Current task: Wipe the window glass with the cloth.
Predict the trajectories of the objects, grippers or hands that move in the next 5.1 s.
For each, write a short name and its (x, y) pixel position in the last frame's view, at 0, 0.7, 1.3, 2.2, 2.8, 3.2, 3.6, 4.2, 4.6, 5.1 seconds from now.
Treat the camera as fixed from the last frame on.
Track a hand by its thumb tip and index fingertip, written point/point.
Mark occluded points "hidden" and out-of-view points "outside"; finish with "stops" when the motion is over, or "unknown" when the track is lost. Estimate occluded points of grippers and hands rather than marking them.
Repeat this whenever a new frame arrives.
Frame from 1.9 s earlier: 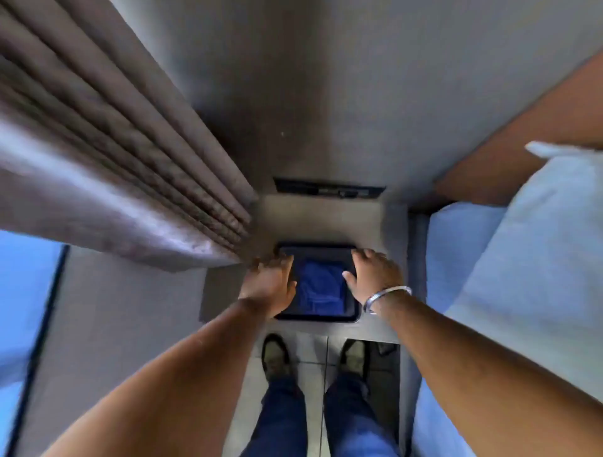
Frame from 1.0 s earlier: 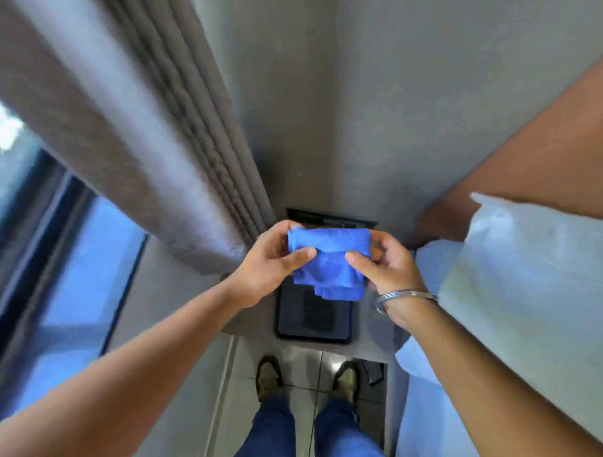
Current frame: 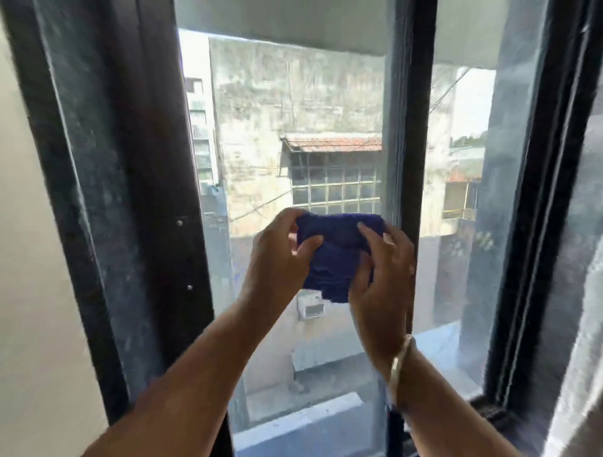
blue folded cloth: (338, 254) (345, 261) (347, 275) (352, 267) (323, 271) (327, 272) (255, 307) (272, 283) (264, 289) (296, 314)
left hand: (317, 239)/(313, 222) (316, 178)/(317, 125) (311, 174)/(307, 116) (310, 175)/(309, 117) (290, 210)/(279, 159) (299, 211)/(299, 152) stops
right hand: (367, 250)/(365, 224) (335, 280)/(365, 248) (335, 286)/(359, 256) (342, 277)/(368, 246) (297, 282)/(321, 249) (310, 290)/(320, 251) (258, 327)/(244, 292) (250, 307)/(256, 263) (247, 309)/(246, 267) (285, 329)/(283, 295)

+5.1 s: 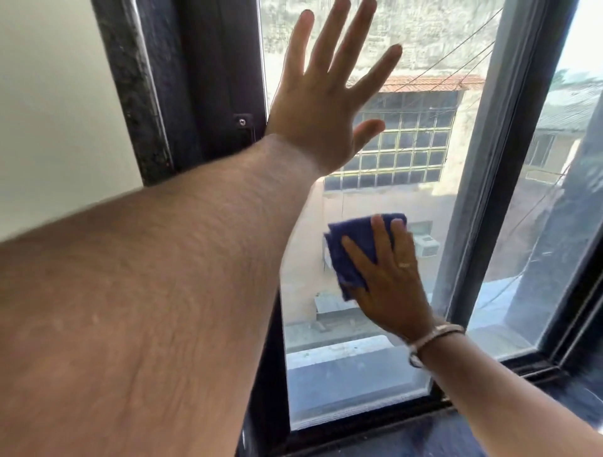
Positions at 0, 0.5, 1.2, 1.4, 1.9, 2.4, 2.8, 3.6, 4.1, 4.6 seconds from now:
blue folded cloth: (366, 252) (351, 228) (364, 248) (440, 197) (427, 201) (402, 235) (440, 183) (404, 240) (394, 267) (398, 264)
left hand: (386, 117)/(397, 34) (388, 113)/(398, 31) (389, 119)/(400, 35) (387, 115)/(396, 34) (367, 139)/(358, 81) (368, 139)/(355, 83) (368, 140)/(359, 83) (366, 140)/(357, 85) (349, 139)/(343, 97) (356, 141)/(346, 101)
right hand: (348, 268)/(350, 229) (333, 238)/(335, 196) (351, 265)/(343, 231) (423, 205)/(451, 164) (410, 213)/(436, 174) (375, 250)/(391, 208) (421, 201)/(447, 151) (392, 255)/(380, 225) (395, 280)/(366, 261) (398, 271)/(367, 260)

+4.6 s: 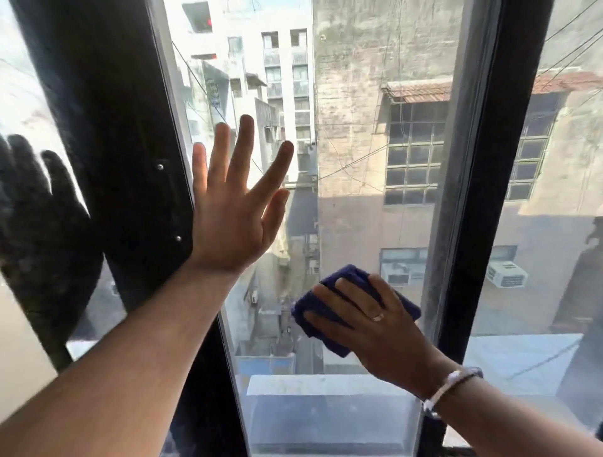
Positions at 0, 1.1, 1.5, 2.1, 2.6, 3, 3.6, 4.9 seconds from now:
blue folded cloth: (351, 307) outside outside outside (556, 279) outside (596, 283) (526, 258)
left hand: (282, 179)/(277, 139) outside outside (578, 186)/(602, 114) (580, 184)/outside (594, 183)/outside (587, 185)/outside (520, 174)/(510, 120)
right hand: (352, 315)/(312, 299) outside outside outside (527, 293)/(536, 255) (580, 245)/outside (559, 289)/(576, 254) (494, 268)/(494, 236)

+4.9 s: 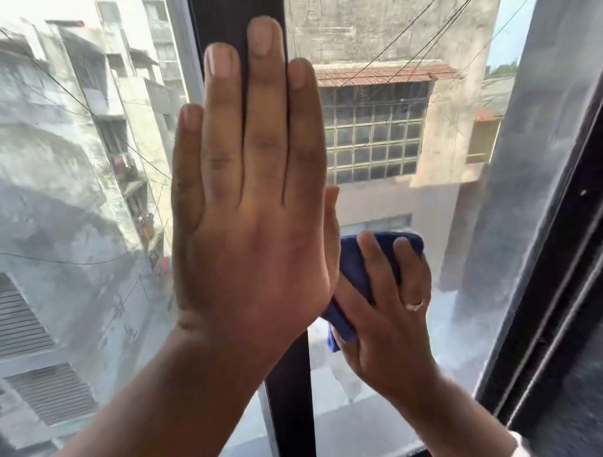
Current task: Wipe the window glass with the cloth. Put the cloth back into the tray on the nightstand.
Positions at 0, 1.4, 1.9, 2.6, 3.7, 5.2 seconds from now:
blue folded cloth: (369, 278) (378, 311) (439, 290) (413, 150) (415, 219) outside
left hand: (319, 169)/(275, 66) (305, 173)/(272, 63) (310, 175)/(273, 61) (323, 177)/(274, 64) (300, 172)/(262, 43) outside
right hand: (338, 295)/(330, 253) (357, 321)/(357, 287) (412, 293)/(430, 247) (375, 172)/(392, 115) (389, 232)/(388, 182) outside

